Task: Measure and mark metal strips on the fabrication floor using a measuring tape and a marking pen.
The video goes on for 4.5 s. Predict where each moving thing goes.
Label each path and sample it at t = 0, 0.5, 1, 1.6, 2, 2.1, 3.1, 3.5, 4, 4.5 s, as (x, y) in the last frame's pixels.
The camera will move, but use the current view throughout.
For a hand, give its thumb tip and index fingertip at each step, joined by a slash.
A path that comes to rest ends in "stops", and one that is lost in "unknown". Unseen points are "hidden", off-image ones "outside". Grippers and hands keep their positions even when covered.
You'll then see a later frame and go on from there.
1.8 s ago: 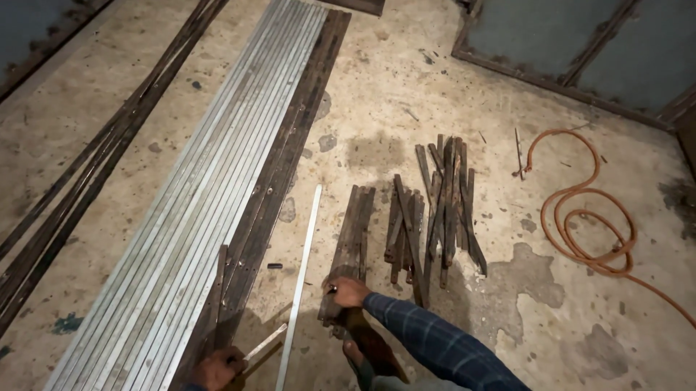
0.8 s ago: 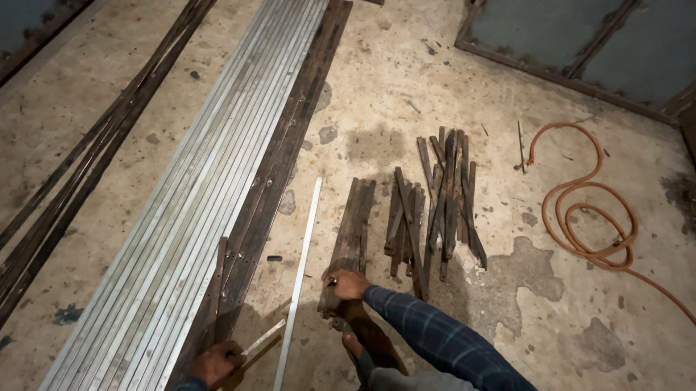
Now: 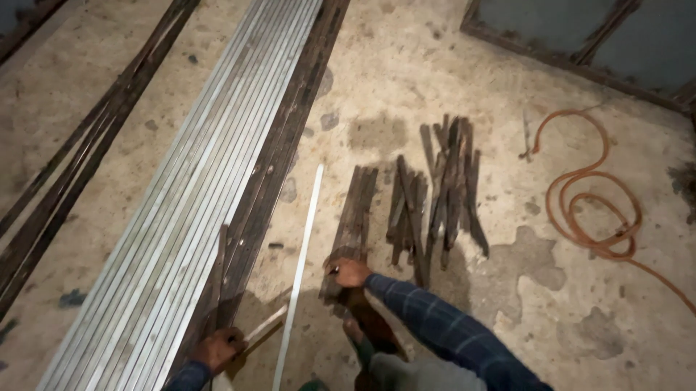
blue tape measure: (232, 341) (218, 358) (245, 354) (259, 355) (250, 371) (248, 371) (274, 356) (273, 356) (264, 337) (253, 327)
silver marking pen: (333, 270) (342, 280) (293, 281) (290, 313) (329, 289) (328, 279) (316, 318) (312, 323) (306, 311) (299, 297)
small black pen cap: (276, 245) (276, 245) (263, 272) (245, 306) (228, 342) (226, 342) (238, 334) (235, 326) (231, 298) hidden
left hand: (247, 339)/(242, 340) (236, 356)/(230, 347) (261, 348)/(249, 355) (274, 328)/(274, 330) (262, 343)/(260, 347) (262, 342)/(259, 344) (292, 349)/(289, 337) (292, 350)/(289, 337) (283, 332)/(280, 322) (275, 321)/(271, 313)
right hand: (338, 271)/(331, 262) (342, 288)/(341, 287) (296, 282)/(286, 276) (279, 337)/(283, 320) (326, 283)/(322, 279) (333, 276)/(325, 270) (307, 323)/(303, 322) (303, 331)/(299, 328) (301, 314)/(303, 316) (291, 305)/(292, 297)

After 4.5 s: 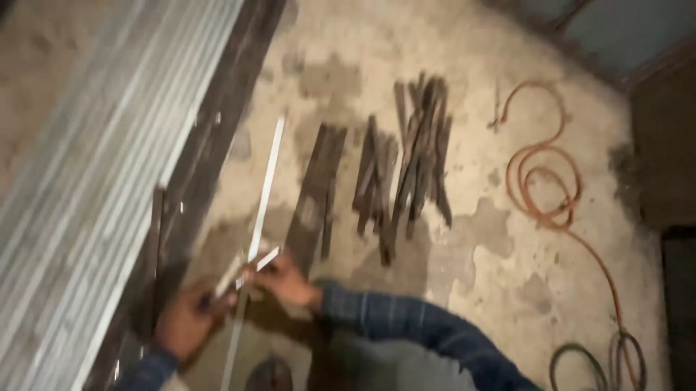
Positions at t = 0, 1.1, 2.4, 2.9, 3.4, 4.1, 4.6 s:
blue tape measure: (207, 303) (181, 294) (280, 274) (293, 291) (298, 284) (298, 290) (300, 291)
silver marking pen: (259, 265) (227, 265) (283, 221) (294, 242) (298, 237) (299, 244) (301, 244)
bundle of flat rusty metal strips: (318, 195) (346, 184) (319, 162) stops
shiny dark metal strip: hidden hidden (393, 168) (396, 176) (354, 166) (362, 167) (373, 139)
left hand: (234, 298)/(226, 284) (209, 295)/(200, 289) (286, 255)/(282, 255) (300, 270)/(298, 266) (304, 262)/(302, 260) (305, 269)/(302, 264) (307, 269)/(304, 264)
right hand: (250, 273)/(250, 263) (320, 205)/(323, 197) (380, 187)/(399, 185) (398, 201)/(400, 199) (383, 195)/(394, 197) (361, 194)/(369, 187) (362, 213)/(373, 204)

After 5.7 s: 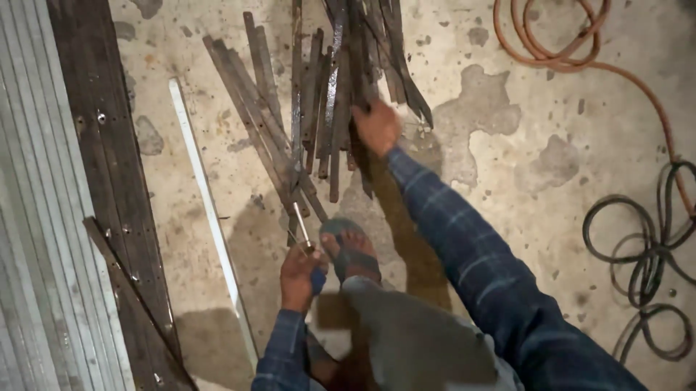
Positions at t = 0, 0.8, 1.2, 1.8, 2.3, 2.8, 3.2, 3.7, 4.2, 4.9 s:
blue tape measure: (316, 279) (327, 270) (331, 260) (339, 262) (332, 264) (328, 262) (325, 263) (328, 267) (326, 263) (322, 254)
silver marking pen: (302, 226) (311, 217) (317, 207) (331, 210) (319, 210) (314, 210) (310, 211) (316, 215) (314, 210) (307, 201)
pointed dark metal strip: (405, 71) (397, 54) (379, 117) (397, 104) (327, 108) stops
rusty flat metal strip: hidden hidden hidden hidden hidden (401, 80) (403, 89) (401, 72) (344, 81) (335, 97)
left hand: (317, 254)/(313, 245) (326, 245)/(326, 237) (331, 234)/(329, 227) (342, 236)/(341, 228) (333, 237)/(331, 227) (328, 239)/(325, 230) (327, 240)/(323, 230) (330, 242)/(328, 231) (330, 240)/(327, 228) (321, 232)/(319, 229)
right hand: (353, 107)/(368, 96) (403, 96)/(413, 91) (387, 145)/(384, 134) (392, 143)/(397, 149) (363, 114)/(375, 105) (406, 116)/(410, 110) (417, 83)/(395, 93) (416, 111)/(409, 120) (372, 121)/(371, 116) (367, 73)/(378, 71)

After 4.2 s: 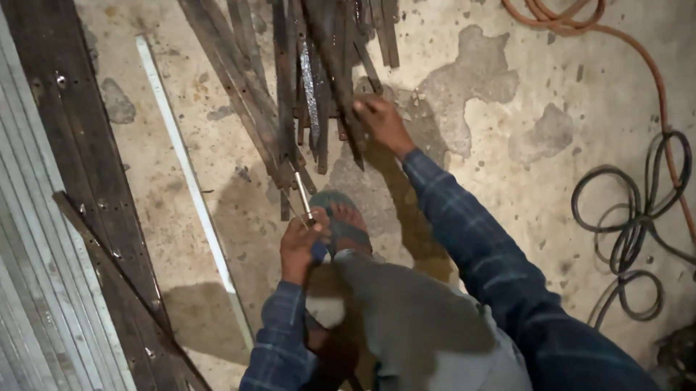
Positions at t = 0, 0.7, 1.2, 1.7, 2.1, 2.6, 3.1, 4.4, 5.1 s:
blue tape measure: (318, 250) (312, 241) (313, 241) (318, 233) (317, 211) (291, 188) (267, 214) (278, 225) (280, 215)
silver marking pen: (303, 197) (296, 187) (297, 187) (310, 179) (290, 166) (270, 132) (257, 171) (249, 179) (291, 177)
bundle of flat rusty metal strips: (241, 92) (241, 92) (241, 92) (241, 92) (241, 92) (287, 135) stops
bunch of short dark metal strips: (324, 87) (324, 87) (324, 87) (324, 87) (324, 87) (324, 87) (324, 87) (324, 87) (359, 101)
rusty flat metal strip: (329, 60) (321, 77) (321, 77) (321, 77) (321, 77) (321, 77) hidden hidden hidden
left hand: (321, 227)/(318, 215) (312, 219)/(309, 216) (321, 221)/(317, 220) (324, 210)/(320, 205) (317, 184)/(313, 174) (288, 161)/(288, 164) (267, 192)/(261, 194) (272, 201)/(269, 209) (287, 198)/(276, 189)
right hand: (361, 102)/(360, 96) (355, 50)/(367, 47) (366, 44)/(384, 38) (383, 35)/(393, 15) (362, 109)/(358, 107) (306, 187)/(302, 172) (299, 161)/(290, 141) (306, 169)/(316, 152) (318, 117)/(323, 83)

